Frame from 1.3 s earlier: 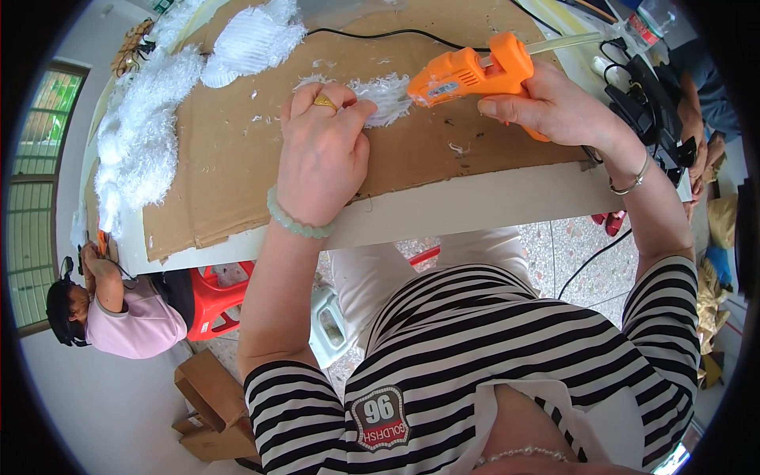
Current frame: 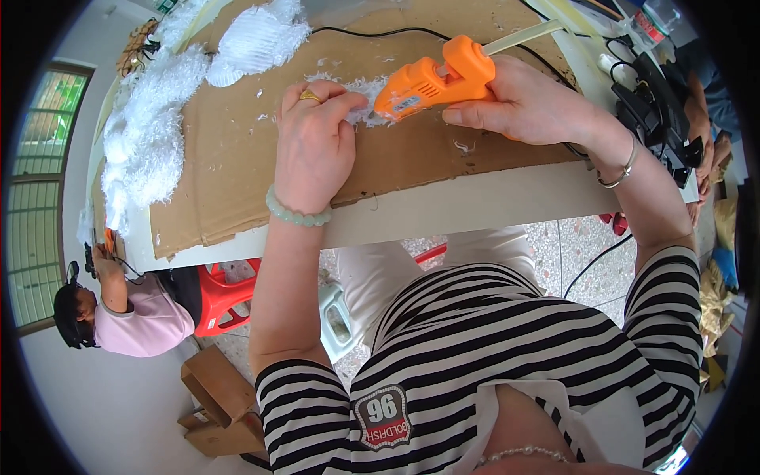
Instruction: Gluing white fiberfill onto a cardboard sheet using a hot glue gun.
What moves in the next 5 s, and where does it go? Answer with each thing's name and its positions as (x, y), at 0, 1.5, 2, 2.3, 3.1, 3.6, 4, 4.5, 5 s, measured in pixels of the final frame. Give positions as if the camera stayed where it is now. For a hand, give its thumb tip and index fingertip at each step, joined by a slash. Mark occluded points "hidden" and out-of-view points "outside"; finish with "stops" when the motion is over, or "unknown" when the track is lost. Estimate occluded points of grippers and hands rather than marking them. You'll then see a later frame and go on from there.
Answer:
orange hot glue gun: (442, 81) (478, 67) (472, 71) (475, 69) (480, 8) (470, 2) (415, 21) (406, 23) (398, 25)
white fluffy fabric piece: (354, 102) (369, 101) (370, 101) (373, 99) (387, 94) (368, 101) (363, 103) (353, 98) (356, 94)
left hand: (334, 120)/(359, 106) (342, 117)/(360, 101) (344, 117)/(362, 104) (345, 115)/(363, 104) (408, 106)/(405, 95) (366, 103)/(366, 100) (366, 106)/(359, 90) (365, 137)/(361, 118) (353, 113)/(353, 103)
right hand: (450, 117)/(451, 92) (484, 109)/(487, 92) (480, 110)/(481, 88) (485, 102)/(486, 82) outside (455, 2)/(443, 17) (397, 27)/(385, 49) unknown

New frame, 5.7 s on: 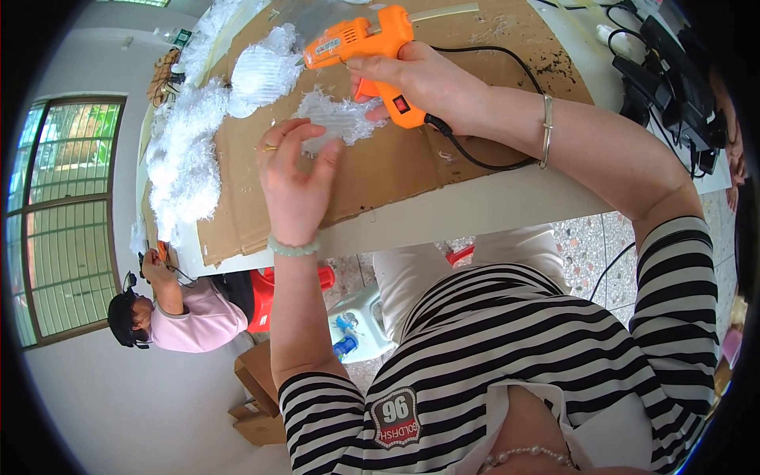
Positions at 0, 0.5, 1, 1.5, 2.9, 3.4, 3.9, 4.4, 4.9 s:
orange hot glue gun: (368, 45) (368, 47) (371, 45) (372, 36) (377, 11) (391, 6) (355, 35) (352, 50) outside
left hand: (329, 144)/(318, 129) (340, 128)/(339, 124) (353, 173)/(341, 158) (385, 163)/(364, 139) (345, 123)/(344, 117) (239, 130)/(258, 114) (324, 140)/(322, 126) (284, 122)/(283, 117) (301, 100)/(296, 101)
right hand: (352, 63)/(347, 70) (354, 67)/(349, 74) (356, 63)/(350, 73) (357, 55)/(349, 67) (361, 26)/(359, 41) (369, 20)/(366, 28) (343, 58)/(340, 70) (342, 70)/(338, 79) (374, 7)/(368, 26)

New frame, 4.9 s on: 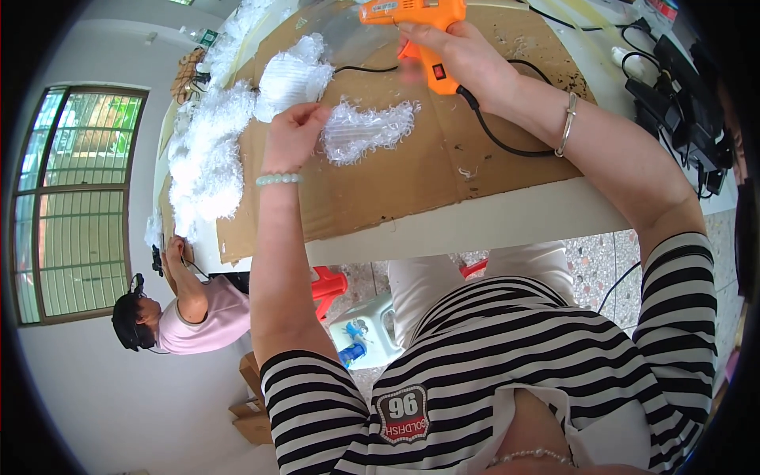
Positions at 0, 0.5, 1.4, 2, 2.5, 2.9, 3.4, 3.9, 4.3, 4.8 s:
orange hot glue gun: (422, 17) (435, 13) (434, 20) (432, 20) (460, 8) (456, 12) (447, 12) (441, 15) (431, 13) (432, 18)
white fluffy fabric piece: (366, 129) (372, 133) (184, 173) (180, 171) (180, 171) (180, 171) (180, 171) (180, 171) (180, 171) hidden
left hand: (328, 109)/(323, 110) (352, 124)/(333, 110) (171, 194)/(172, 198) (572, 310)/(583, 282) (668, 355)/(690, 340) (596, 354)/(641, 341) (311, 160)/(320, 142) (190, 221)/(187, 195) (186, 204)/(186, 187) (276, 71)/(259, 69)
right hand: (404, 26)/(397, 43) (419, 19)/(416, 40) (425, 28)/(423, 50) (420, 30)/(424, 53) (431, 19)/(432, 32) (439, 23)/(438, 34) (436, 23)/(431, 41) (436, 25)/(432, 44) (427, 27)/(423, 50) (419, 32)/(419, 53)

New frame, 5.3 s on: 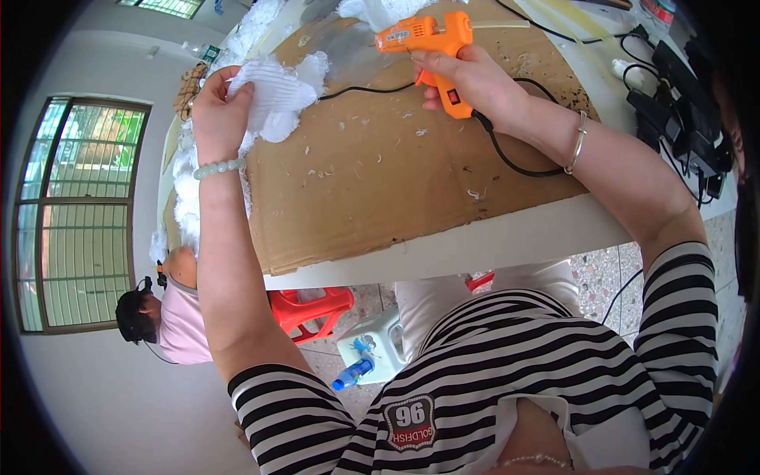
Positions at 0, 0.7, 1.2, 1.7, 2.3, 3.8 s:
orange hot glue gun: (432, 40) (454, 54) (451, 32) (447, 32) stops
white fluffy fabric piece: (271, 93) (388, 165) stops
left hand: (249, 84)/(239, 72) (306, 187)/(295, 173) (418, 171)/(408, 146) (302, 168)/(298, 136) (307, 190)/(281, 166) (210, 132)/(219, 106)
right hand: (417, 53)/(416, 71) (432, 33)/(422, 28) (430, 33)/(415, 28) (430, 38)/(419, 37) (429, 39)/(432, 53) (427, 39)/(428, 52)

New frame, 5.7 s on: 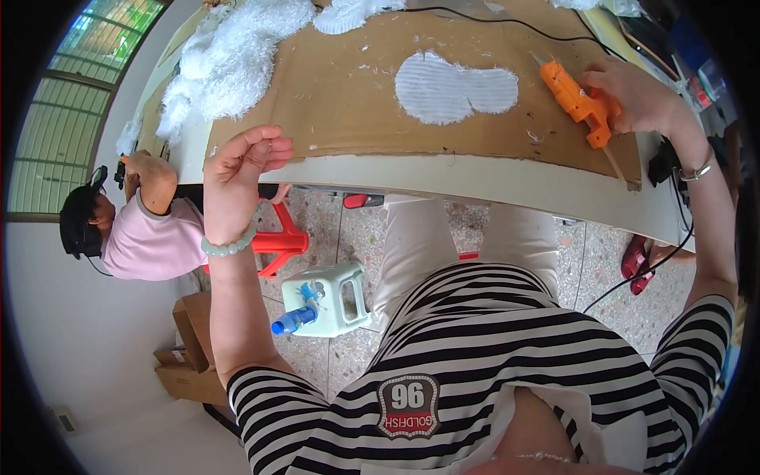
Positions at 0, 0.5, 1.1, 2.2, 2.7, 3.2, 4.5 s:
stack of white fabric pieces: (354, 12) (354, 12) (354, 12) (354, 12) (354, 12) (354, 12) (372, 1)
left hand: (264, 140)/(279, 129) (259, 201)/(273, 187) (220, 291)/(233, 271) (356, 287)/(369, 231) (315, 142)/(323, 131) (373, 55)/(385, 48) (348, 14)/(338, 0)
right hand: (619, 114)/(591, 84) (287, 200)/(272, 170) (315, 249)/(318, 227) (371, 302)/(392, 290) (544, 261)/(528, 254) (570, 305)/(545, 278) (606, 203)/(590, 177)

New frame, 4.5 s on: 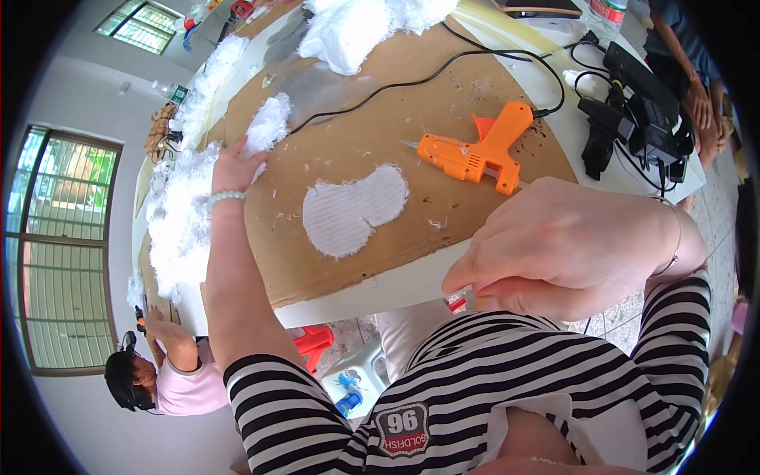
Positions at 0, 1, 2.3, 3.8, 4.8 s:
stack of white fabric pieces: (266, 131) (242, 165) stops
clear plastic sheet: (318, 85) (318, 85) (316, 87) (331, 91) (273, 101)
left hand: (255, 151)/(241, 139) (312, 105)/(294, 95) (337, 109)/(309, 95) (345, 107)/(317, 94) (262, 94)/(257, 97)
right hand: (496, 299)/(465, 288) (401, 62)/(392, 55) (426, 90)/(418, 87) (361, 91)/(362, 78) (288, 74)/(303, 79)

